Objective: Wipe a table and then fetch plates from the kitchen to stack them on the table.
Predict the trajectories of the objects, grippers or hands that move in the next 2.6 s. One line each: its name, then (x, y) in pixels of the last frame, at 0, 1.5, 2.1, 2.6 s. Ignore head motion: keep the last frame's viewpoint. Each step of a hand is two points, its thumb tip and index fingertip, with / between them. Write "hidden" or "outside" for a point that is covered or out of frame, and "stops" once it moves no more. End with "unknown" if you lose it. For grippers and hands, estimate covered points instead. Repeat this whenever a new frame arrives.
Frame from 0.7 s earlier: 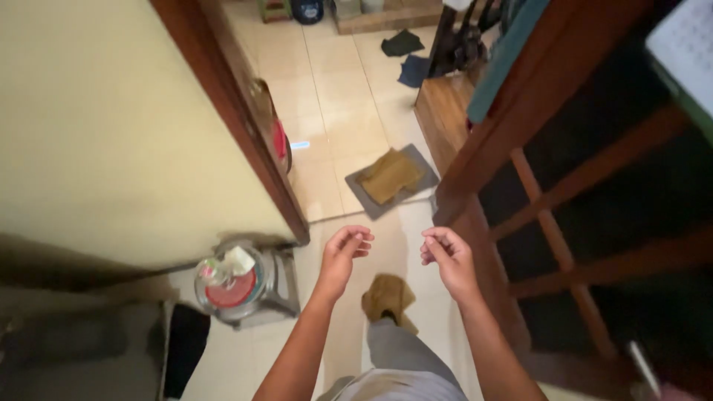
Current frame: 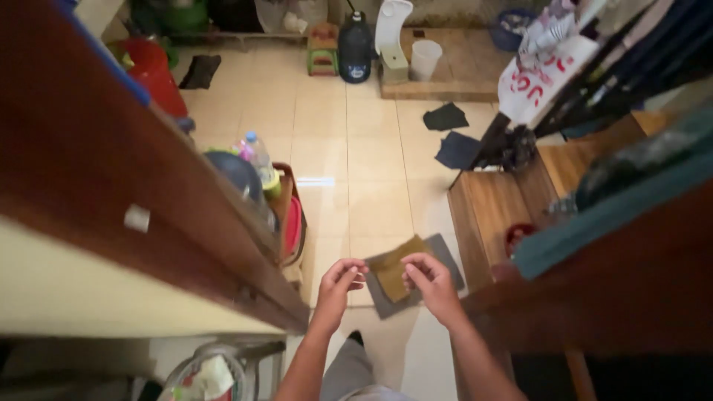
left hand: (354, 269)/(362, 265) (298, 39)/(301, 39) outside outside
right hand: (410, 267)/(405, 264) (324, 25)/(320, 27) outside outside

